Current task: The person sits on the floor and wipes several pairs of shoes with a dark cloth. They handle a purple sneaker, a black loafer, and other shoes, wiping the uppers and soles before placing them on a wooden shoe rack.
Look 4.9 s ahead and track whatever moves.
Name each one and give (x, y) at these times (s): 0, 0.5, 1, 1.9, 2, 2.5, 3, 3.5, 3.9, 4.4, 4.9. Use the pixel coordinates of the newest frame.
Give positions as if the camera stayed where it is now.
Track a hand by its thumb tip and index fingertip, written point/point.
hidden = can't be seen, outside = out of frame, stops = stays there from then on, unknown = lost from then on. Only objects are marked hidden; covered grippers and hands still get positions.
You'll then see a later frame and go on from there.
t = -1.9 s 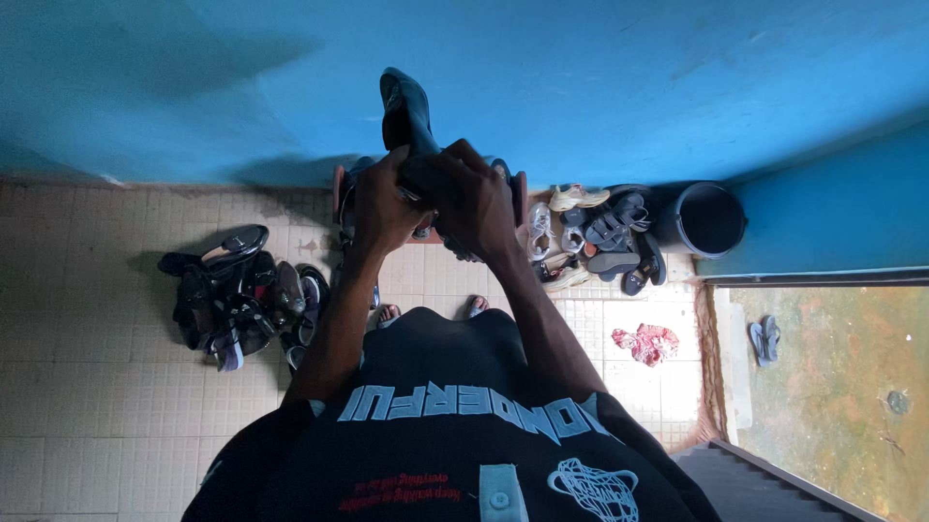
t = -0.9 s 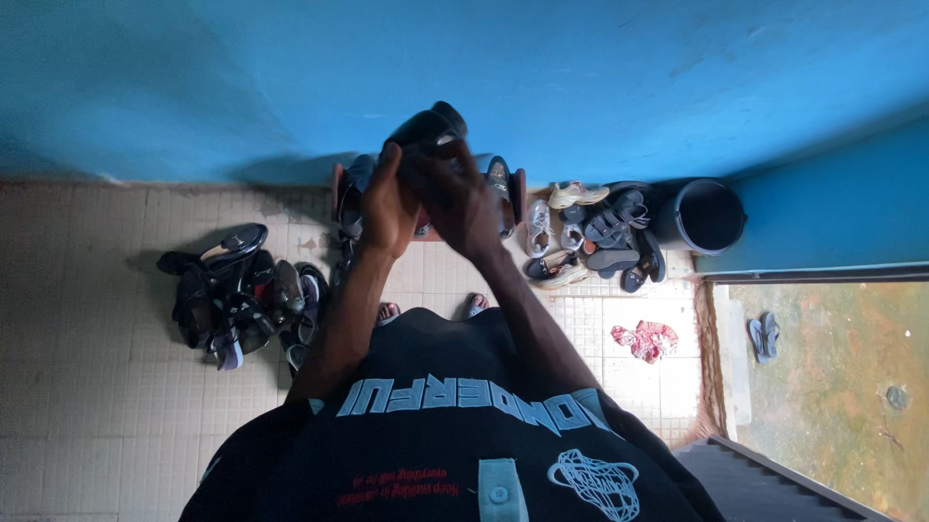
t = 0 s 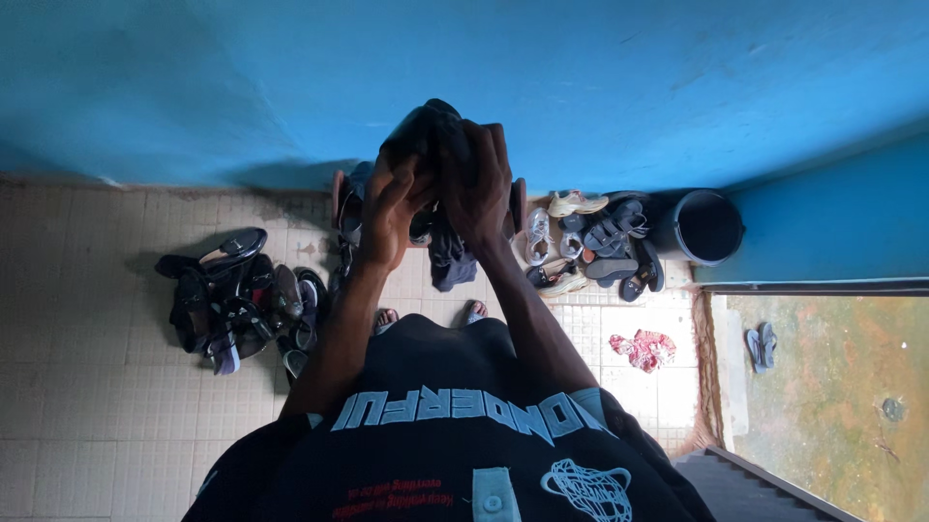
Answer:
black loafer with glittery upper and tan lining: (421, 133) (407, 133) (401, 148) (396, 201) (394, 182) (400, 186) (417, 200) (426, 216) (440, 214) (493, 180) (497, 177)
dark wiping cloth: (451, 218) (446, 187) (442, 188) (424, 181) (424, 192) (437, 202) (443, 219) (484, 243) (493, 247) (498, 249) (495, 240)
left hand: (404, 176)/(410, 135) (385, 168)/(397, 133) (417, 154)/(399, 128) (381, 154)/(392, 158) (371, 153)/(383, 153) (387, 154)/(373, 202) (424, 198)/(414, 215) (411, 214)/(412, 216) (467, 243)/(456, 222) (479, 227)/(490, 219) (487, 219)/(493, 204)
right hand: (449, 151)/(453, 127) (446, 153)/(458, 136) (440, 169)/(445, 149) (420, 186)/(419, 160) (415, 195)/(422, 174) (422, 210)/(424, 185) (437, 204)/(444, 181) (490, 205)/(495, 200) (504, 218)/(497, 217) (501, 210)/(491, 232) (503, 212)/(496, 228)

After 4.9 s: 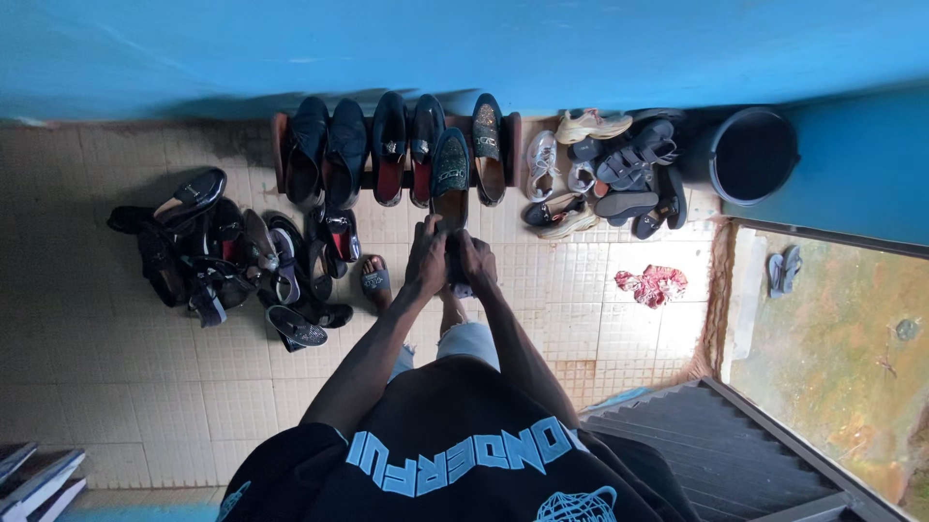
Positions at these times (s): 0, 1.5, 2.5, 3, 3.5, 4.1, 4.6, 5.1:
black loafer with glittery upper and tan lining: (451, 175) (451, 140) (443, 145) stops
dark wiping cloth: (457, 267) (473, 222) (463, 225) (472, 207) (429, 208) (424, 220) (425, 215) (422, 201)
black loafer with red lining: (425, 148) (414, 143) (401, 136) (413, 137) (408, 139) (401, 147) (406, 141) (398, 135)
black loafer with red lining: (389, 146) (389, 146) (389, 146) (389, 146) (377, 146) (373, 161) (378, 156) (371, 152)
left hand: (441, 249)/(447, 228) (413, 169)/(405, 156) (415, 165)/(405, 156) (428, 159)/(419, 153) (390, 188)/(368, 180) (373, 209)/(359, 203) (368, 207)/(362, 193) (374, 203)/(360, 193)
right hand: (464, 231)/(461, 242) (458, 191)/(463, 197) (460, 195)/(465, 190) (457, 191)/(467, 191) (409, 203)/(421, 189) (415, 201)/(423, 203) (418, 198)/(422, 198) (404, 189)/(418, 194)

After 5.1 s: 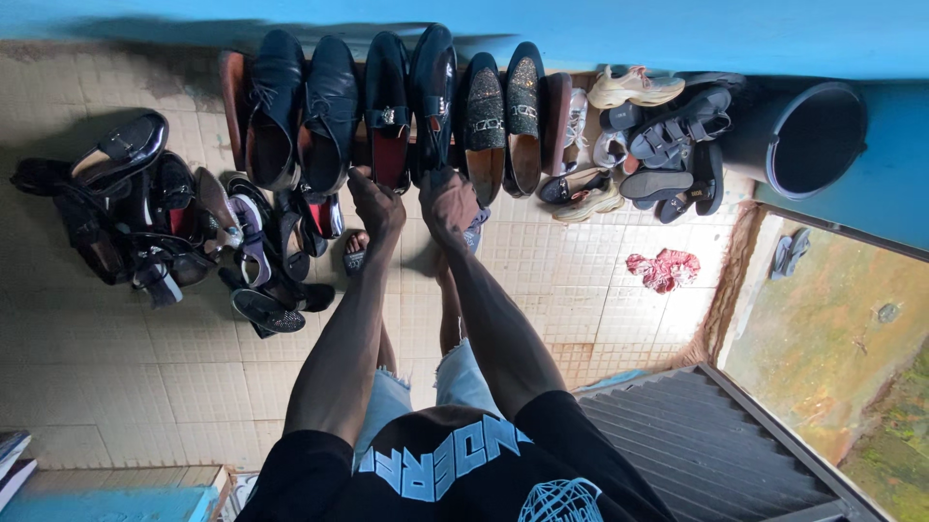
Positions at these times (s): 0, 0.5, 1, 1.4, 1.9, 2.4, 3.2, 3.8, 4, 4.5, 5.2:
dark wiping cloth: (444, 191) (443, 194) (453, 198) (457, 200) (410, 272) (357, 335) (355, 432) (413, 377) (409, 376) (387, 339) (352, 335)
black loafer with red lining: (433, 104) (443, 82) (454, 89) (454, 100) (443, 186) stops
left hand: (380, 182)/(364, 167) (446, 110)/(421, 73) (449, 104)/(422, 82) (427, 144)/(418, 120) (390, 285)/(385, 261) (357, 331)/(338, 298) (338, 414)/(345, 376) (399, 383)/(390, 369) (395, 354)/(390, 344) (379, 276)/(378, 272) (339, 252)/(339, 251)
right hand: (424, 173)/(440, 179) (429, 174)/(470, 158) (439, 178)/(457, 160) (442, 194)/(460, 160) (409, 256)/(420, 248) (352, 357)/(386, 304) (345, 487)/(377, 416) (399, 391)/(429, 338) (391, 408)/(389, 361) (378, 342)/(386, 318) (329, 329)/(333, 301)

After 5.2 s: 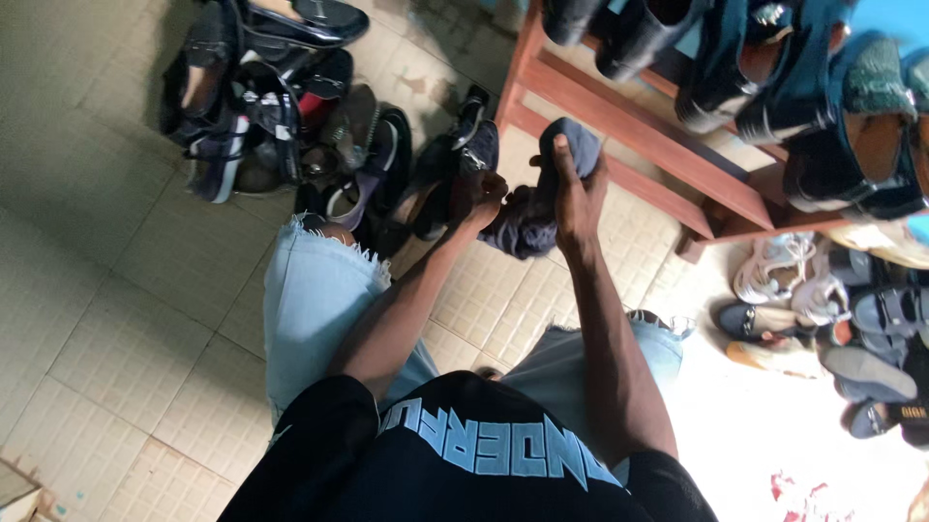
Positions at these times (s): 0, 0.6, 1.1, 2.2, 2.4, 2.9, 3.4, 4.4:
dark wiping cloth: (544, 196) (534, 194) (555, 194) (601, 209) (589, 202) stops
purple sneaker with white sole: (363, 177) (402, 179) (489, 150) (692, 138) (642, 132) (639, 122) (635, 131) (552, 115)
left hand: (499, 181)/(497, 182) (420, 179)/(405, 174) (462, 119)/(447, 111) (541, 185)/(540, 180) (534, 172)/(537, 168) (538, 161)/(541, 153) (530, 162)/(547, 144) (510, 168)/(515, 150)
right hand: (558, 138)/(562, 132) (541, 140)/(574, 133) (571, 132)/(572, 134) (653, 160)/(664, 151) (625, 157)/(642, 147) (621, 152)/(624, 142) (603, 151)/(613, 138) (614, 165)/(643, 150)

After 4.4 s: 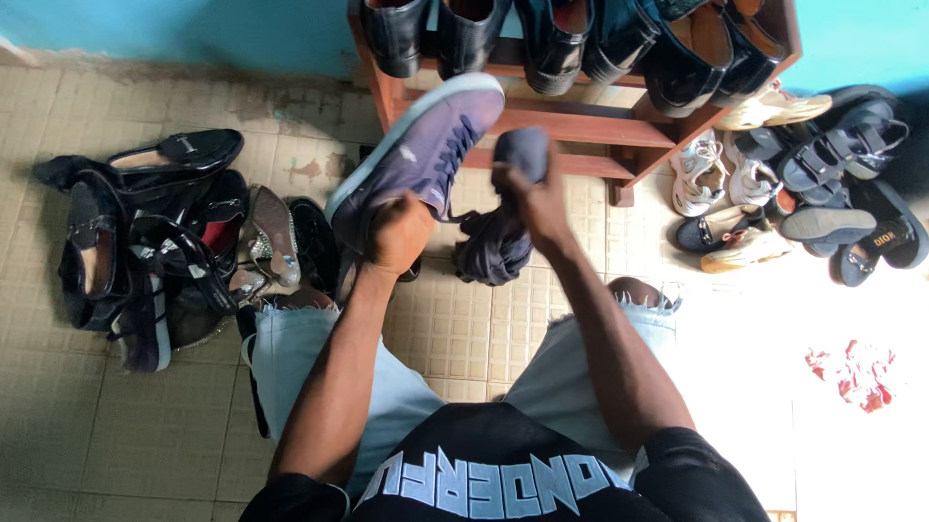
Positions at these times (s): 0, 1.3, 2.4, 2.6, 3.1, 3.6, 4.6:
dark wiping cloth: (502, 210) (503, 219) (479, 193) (489, 187) (504, 196) (442, 193) (486, 189)
purple sneaker with white sole: (418, 160) (423, 185) (404, 190) (405, 190) (403, 186) (405, 188) (422, 161)
left hand: (427, 212)/(422, 195) (435, 225)/(424, 207) (434, 223)/(441, 220) (420, 208)/(425, 219) (405, 189)/(422, 200) (367, 174)/(422, 153) (350, 165)/(408, 135)
right hand: (506, 165)/(523, 140) (529, 132)/(544, 104) (481, 168)/(483, 136) (495, 153)/(504, 120) (493, 139)/(509, 110) (438, 202)/(438, 160) (472, 167)/(486, 124)

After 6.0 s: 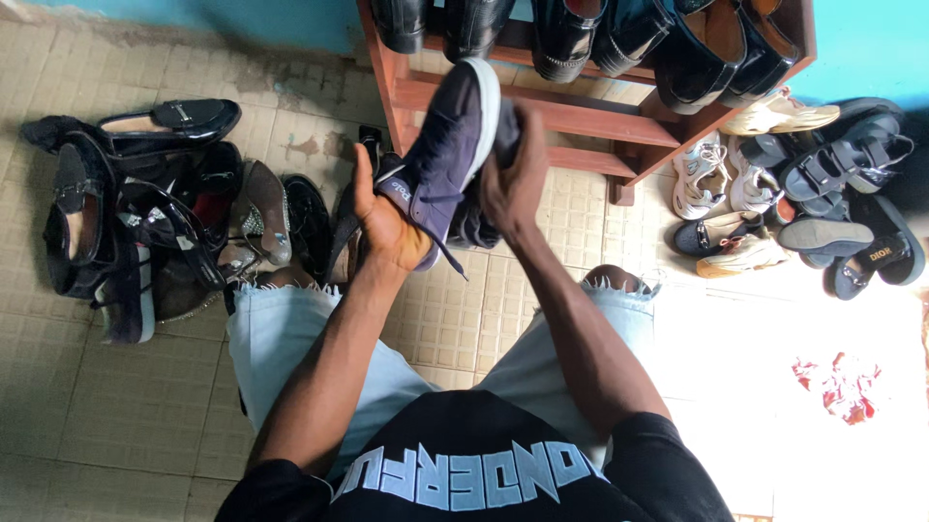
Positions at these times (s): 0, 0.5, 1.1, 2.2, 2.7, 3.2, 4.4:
dark wiping cloth: (489, 177) (477, 205) (446, 192) (506, 149) (478, 197) (459, 208) (458, 202)
purple sneaker with white sole: (444, 157) (416, 160) (399, 188) (408, 194) (438, 144) (435, 134) (424, 146)
left hand: (354, 145)/(427, 123) (451, 192)/(451, 166) (479, 246)/(457, 175) (492, 261)/(457, 171) (435, 188)/(432, 153) (386, 146)/(423, 120) (335, 137)/(422, 119)
right hand: (496, 136)/(510, 103) (486, 156)/(500, 134) (442, 196)/(435, 163) (506, 136)/(510, 106) (490, 145)/(502, 122) (470, 160)/(477, 129) (456, 163)/(466, 137)

